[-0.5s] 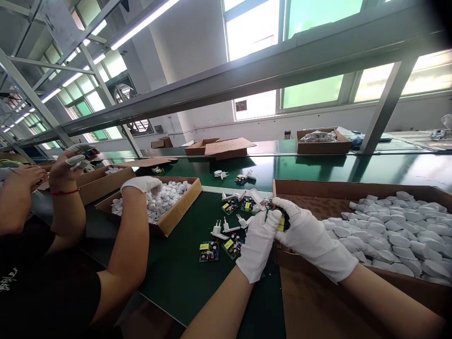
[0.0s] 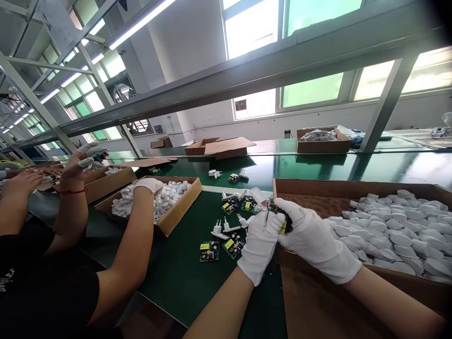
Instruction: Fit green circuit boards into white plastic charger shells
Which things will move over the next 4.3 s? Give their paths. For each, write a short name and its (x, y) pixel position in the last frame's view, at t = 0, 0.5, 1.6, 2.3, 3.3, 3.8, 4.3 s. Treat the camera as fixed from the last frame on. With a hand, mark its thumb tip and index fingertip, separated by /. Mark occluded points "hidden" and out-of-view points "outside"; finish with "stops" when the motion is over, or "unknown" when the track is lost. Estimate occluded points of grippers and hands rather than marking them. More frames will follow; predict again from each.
left hand: (280, 212)/(281, 221) (276, 217)/(268, 211) (274, 208)/(272, 215) (281, 211)/(281, 202) (273, 207)/(271, 204) (284, 214)/(283, 209) (262, 201)/(271, 208)
right hand: (276, 221)/(274, 201) (274, 223)/(272, 200) (270, 237)/(272, 202) (273, 232)/(273, 200) (273, 235)/(271, 203) (272, 231)/(269, 203) (274, 227)/(270, 198)

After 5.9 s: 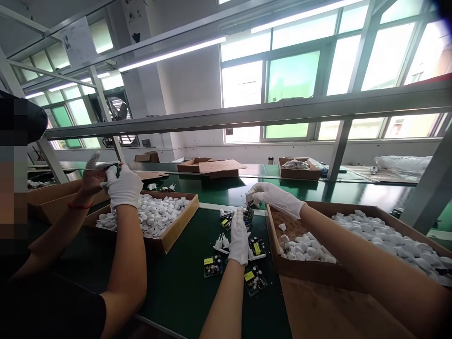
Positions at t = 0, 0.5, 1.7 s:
green circuit board with plug: hidden (253, 219) (263, 224)
white plastic charger shell: (282, 227) (282, 223) (274, 218)
right hand: (252, 198)/(249, 199) (283, 227)/(279, 224) (270, 224)/(269, 227)

